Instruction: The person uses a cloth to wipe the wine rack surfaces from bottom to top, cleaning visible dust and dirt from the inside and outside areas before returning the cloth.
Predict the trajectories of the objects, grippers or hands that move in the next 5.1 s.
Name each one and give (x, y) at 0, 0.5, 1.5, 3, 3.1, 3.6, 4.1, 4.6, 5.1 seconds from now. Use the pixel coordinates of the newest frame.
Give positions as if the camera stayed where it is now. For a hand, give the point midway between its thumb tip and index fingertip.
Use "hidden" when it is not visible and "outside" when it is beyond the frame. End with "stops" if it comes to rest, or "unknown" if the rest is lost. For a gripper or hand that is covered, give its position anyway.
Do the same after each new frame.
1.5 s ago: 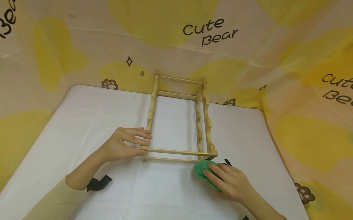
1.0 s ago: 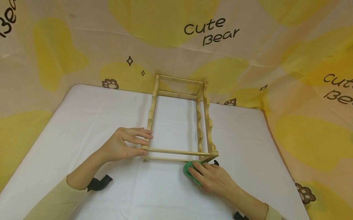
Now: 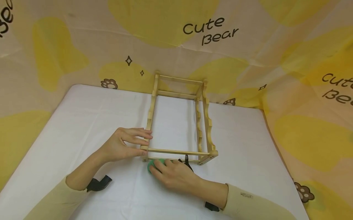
green cloth: (157, 166) (156, 165) (192, 170) (216, 168) (214, 169) (194, 166) (176, 163) (163, 162) (162, 162)
right hand: (152, 169) (152, 167) (192, 172) (214, 171) (211, 171) (192, 168) (174, 166) (160, 163) (159, 163)

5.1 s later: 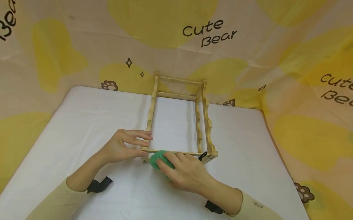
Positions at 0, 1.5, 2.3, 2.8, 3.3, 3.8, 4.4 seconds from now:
wooden wine rack: (178, 122) (179, 122) (178, 122) (177, 126) (181, 133) (184, 132) (182, 125)
green cloth: (162, 163) (213, 168) (236, 161) (245, 151) (251, 152) (254, 151) (255, 150)
left hand: (145, 152) (147, 153) (145, 151) (137, 151) (136, 144) (138, 132) (136, 112)
right hand: (159, 164) (212, 170) (234, 162) (243, 151) (249, 149) (253, 147) (254, 146)

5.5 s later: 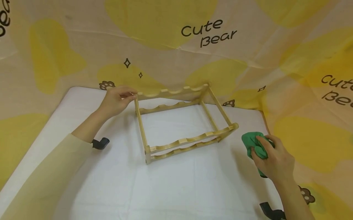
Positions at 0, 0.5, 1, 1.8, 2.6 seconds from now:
wooden wine rack: (180, 120) (180, 118) (182, 117) (184, 123) (186, 126)
green cloth: (255, 147) (255, 142) (252, 140) stops
left hand: (134, 96) (137, 90) (139, 88) (143, 88) (146, 90)
right hand: (254, 143) (255, 139) (251, 135) (254, 135) (254, 133)

